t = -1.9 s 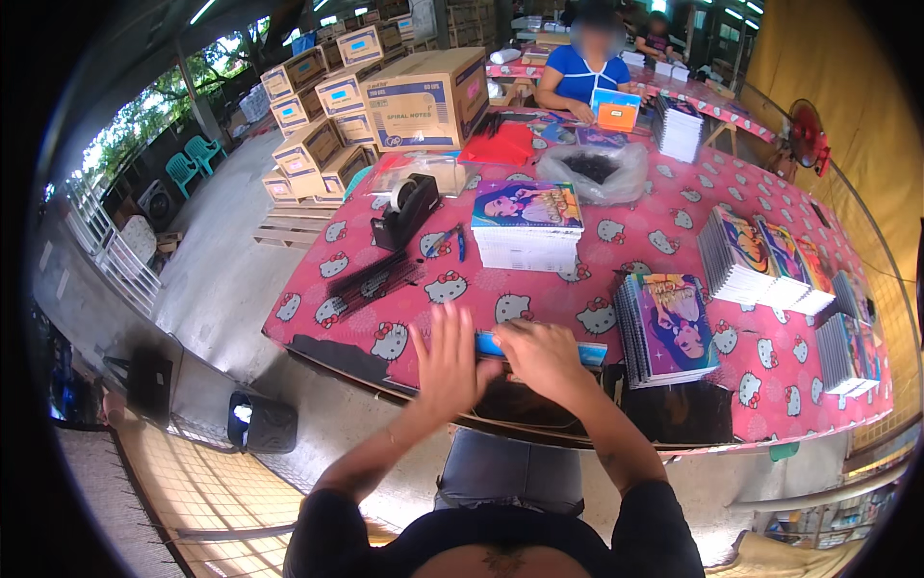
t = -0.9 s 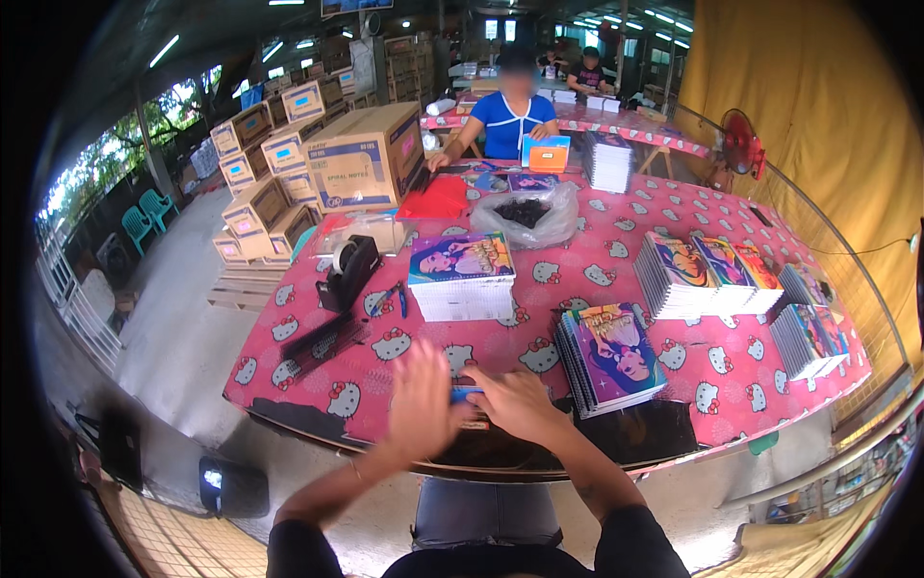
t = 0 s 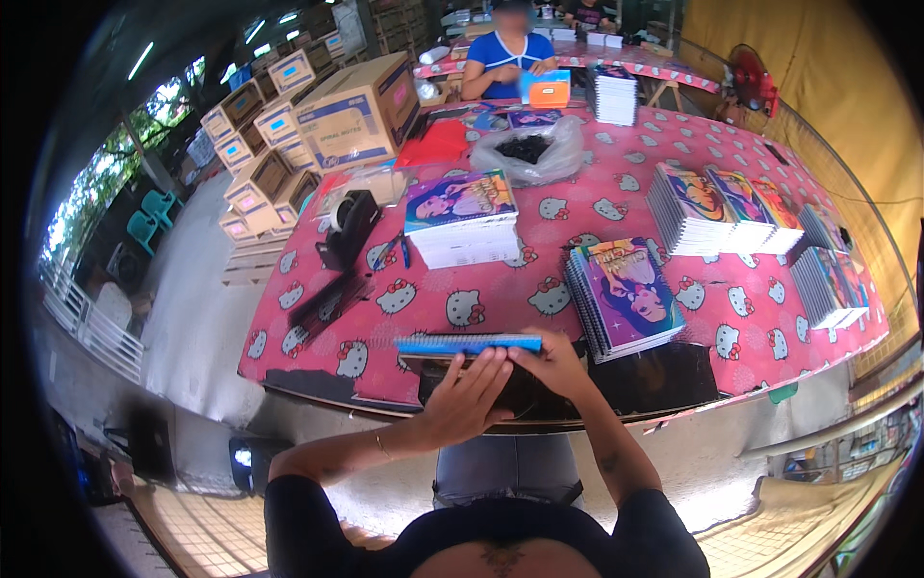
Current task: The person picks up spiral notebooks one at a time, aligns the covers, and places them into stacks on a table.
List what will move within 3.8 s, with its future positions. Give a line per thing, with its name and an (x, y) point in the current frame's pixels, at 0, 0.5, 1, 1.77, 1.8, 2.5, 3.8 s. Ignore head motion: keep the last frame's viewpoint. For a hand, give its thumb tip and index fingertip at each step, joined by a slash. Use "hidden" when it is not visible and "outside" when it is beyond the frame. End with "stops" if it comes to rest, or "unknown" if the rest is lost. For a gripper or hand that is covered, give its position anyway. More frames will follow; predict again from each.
colorful spiral notebook: (468, 345) (462, 343) (462, 341) (510, 317) (505, 304) (634, 291) (628, 292)
colorful spiral notebook: (459, 199) (459, 199) (459, 199) (459, 199) (459, 199) (459, 199) (493, 343)
left hand: (507, 417)/(502, 367) (521, 412)/(514, 358) (525, 371)/(508, 314) (469, 298)/(470, 278) (462, 279)/(460, 261) (593, 331)/(616, 322) (470, 340)/(468, 314)
right hand: (510, 352)/(509, 342) (512, 355)/(509, 343) (518, 354)/(515, 337) (543, 353)/(561, 308) (555, 351)/(577, 305) (653, 340)/(678, 305) (507, 363)/(519, 321)

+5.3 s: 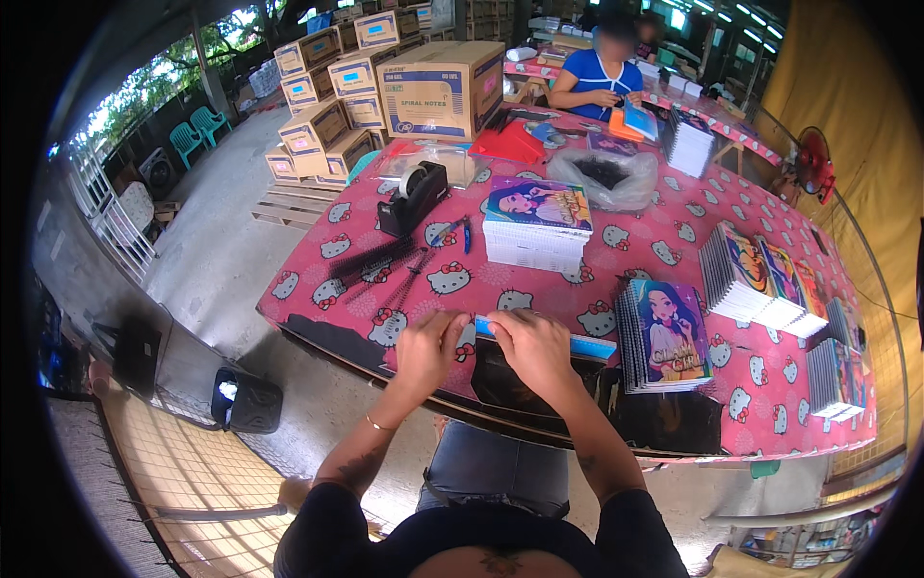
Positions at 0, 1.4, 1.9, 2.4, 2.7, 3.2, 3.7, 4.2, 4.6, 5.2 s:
colorful spiral notebook: (549, 340) (544, 334) (520, 337) (524, 335) (525, 337) (529, 342) (521, 338) (517, 337) stops
black spiral coil: (433, 324) (444, 303) (448, 318) (470, 320) (478, 322) (490, 322) (497, 321) (511, 325) stops
left hand: (461, 326)/(456, 318) (496, 328)/(476, 283) (502, 398)/(484, 346) (518, 345)/(503, 289) (520, 341)/(507, 280) (529, 394)/(523, 345) (535, 399)/(528, 347) (556, 401)/(552, 340) (561, 353)/(552, 291) (562, 354)/(558, 339)
right hand: (494, 325)/(497, 320) (500, 329)/(503, 327) (537, 343)/(533, 331) (535, 337)/(529, 323) (533, 347)/(533, 315) (554, 348)/(557, 336) (545, 352)/(550, 341) (551, 357)/(545, 340) (548, 361)/(543, 345) (580, 359)/(576, 340)

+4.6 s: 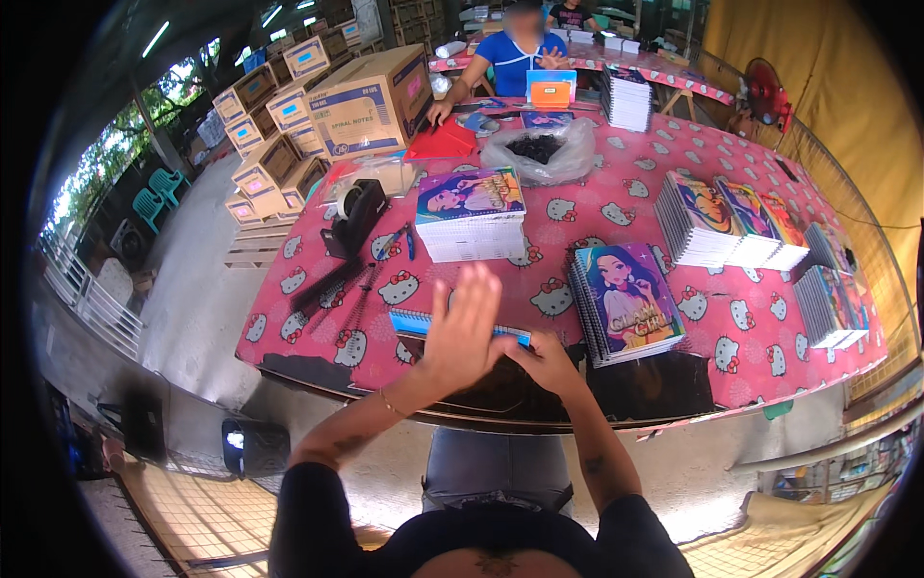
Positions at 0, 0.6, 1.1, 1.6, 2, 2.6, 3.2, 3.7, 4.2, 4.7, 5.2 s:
colorful spiral notebook: (459, 331) (454, 331) (471, 327) (648, 282) (628, 290) stops
colorful spiral notebook: (471, 194) (471, 194) (471, 194) (471, 194) (471, 194) (480, 196) (489, 306) (475, 336) (482, 340) (494, 337) (495, 337)
black spiral coil: hidden hidden hidden hidden hidden hidden hidden hidden (348, 290) (380, 339) (392, 332)
left hand: (514, 341)/(490, 281) (509, 343)/(503, 328) (467, 329)/(472, 317) (635, 229)/(646, 206) (608, 243)/(608, 220) (459, 196)/(458, 186) (472, 298)/(476, 281) (405, 331)/(382, 303) (362, 289)/(355, 276) (417, 339)/(415, 325) (433, 339)/(421, 324)
right hand: (503, 351)/(496, 336) (531, 344)/(524, 324) (508, 340)/(521, 310) (671, 278)/(681, 252) (611, 316)/(634, 287) (559, 326)/(592, 274) (521, 336)/(526, 318) (512, 348)/(534, 311) (528, 343)/(563, 298) (438, 332)/(442, 324) (437, 334)/(442, 332)

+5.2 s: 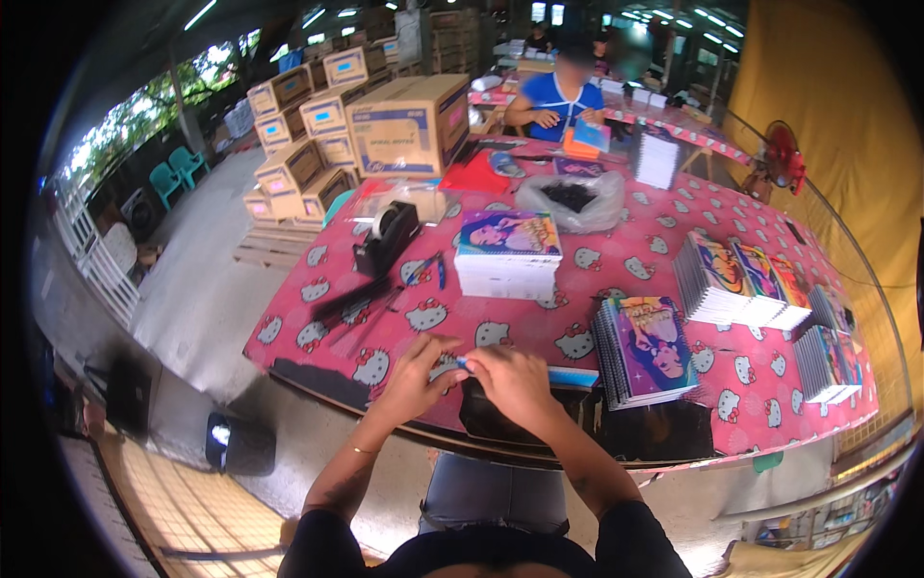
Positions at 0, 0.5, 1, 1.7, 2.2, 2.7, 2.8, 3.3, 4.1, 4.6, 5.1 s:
colorful spiral notebook: (527, 373) (526, 374) (518, 371) (514, 369) (511, 371) (509, 377) (521, 377) (513, 372) (511, 372) (521, 376) (664, 318)
black spiral coil: (426, 357) (422, 356) (436, 360) (455, 353) (447, 355) (469, 361) (467, 358) (475, 355) (498, 360) (504, 365) hidden
left hand: (466, 368)/(456, 352) (465, 372)/(456, 351) (487, 411)/(457, 363) (503, 381)/(483, 326) (507, 410)/(496, 357) (516, 426)/(502, 374) (516, 369)/(493, 311) (532, 378)/(524, 317) (547, 426)/(556, 371) (553, 387)/(549, 375) (597, 310)/(617, 298)
right hand: (471, 363)/(475, 362) (481, 366)/(484, 364) (500, 371)/(494, 356) (514, 372)/(510, 361) (516, 385)/(519, 344) (537, 378)/(554, 352) (537, 381)/(557, 358) (546, 387)/(543, 380) (541, 393)/(540, 376) (572, 388)/(573, 382) (682, 379)/(711, 350)

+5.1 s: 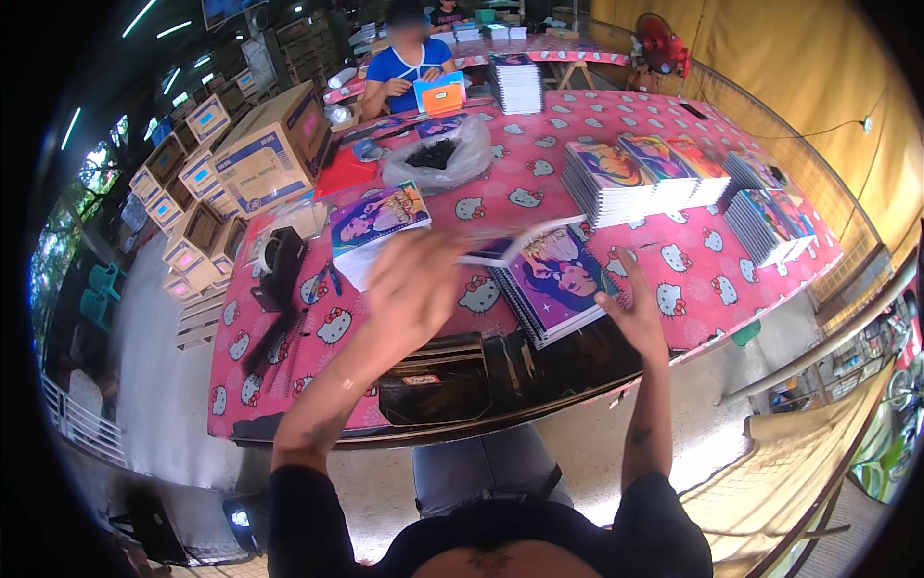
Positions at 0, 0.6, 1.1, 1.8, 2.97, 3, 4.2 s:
colorful spiral notebook: (491, 249) (555, 269) (546, 271) stops
colorful spiral notebook: (378, 217) (378, 217) (382, 223) (378, 223) (446, 353) (447, 354) (437, 351)
left hand: (448, 263)/(458, 244) (491, 285)/(504, 262) (378, 256)/(379, 242) (350, 228)/(352, 219) (333, 330)/(328, 322) (323, 322)/(316, 316) (362, 373)/(355, 360)
right hand: (597, 294)/(618, 253) (609, 310)/(627, 269) (493, 340)/(488, 301) (453, 376)/(441, 336) (478, 360)/(485, 331) (481, 360)/(488, 332) (382, 367)/(383, 359)

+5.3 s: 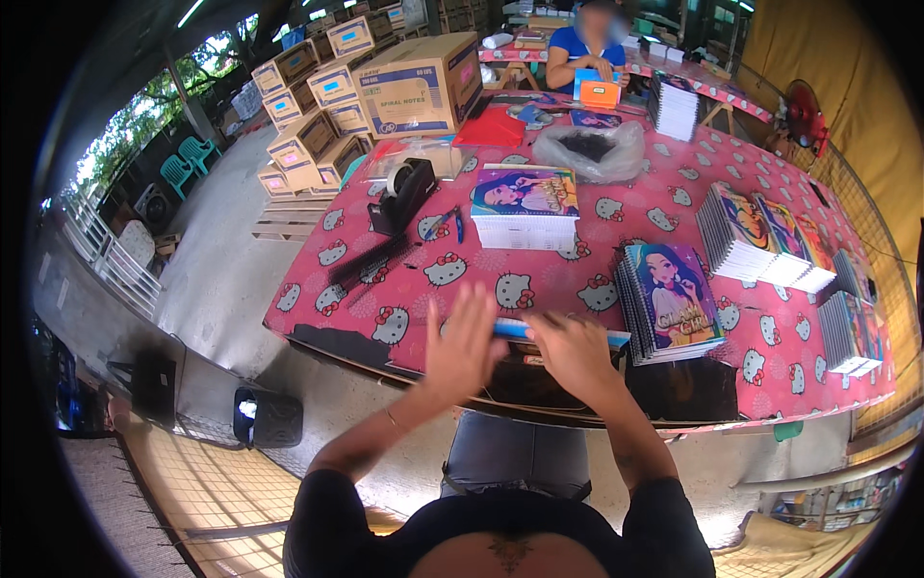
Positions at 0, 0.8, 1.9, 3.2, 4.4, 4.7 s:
colorful spiral notebook: (549, 334) (536, 332) (548, 332) (509, 326) (523, 325) (684, 261)
black spiral coil: (462, 318) (485, 321) (521, 318) (492, 311) (518, 316) hidden
left hand: (502, 340)/(488, 301) (525, 393)/(504, 343) (530, 356)/(520, 309) (559, 390)/(559, 326) (524, 333)/(538, 319) (677, 211)/(676, 177)
right hand: (531, 337)/(530, 320) (547, 336)/(542, 322) (577, 346)/(585, 300) (551, 344)/(548, 333) (579, 331)/(584, 318) (639, 353)/(675, 309)

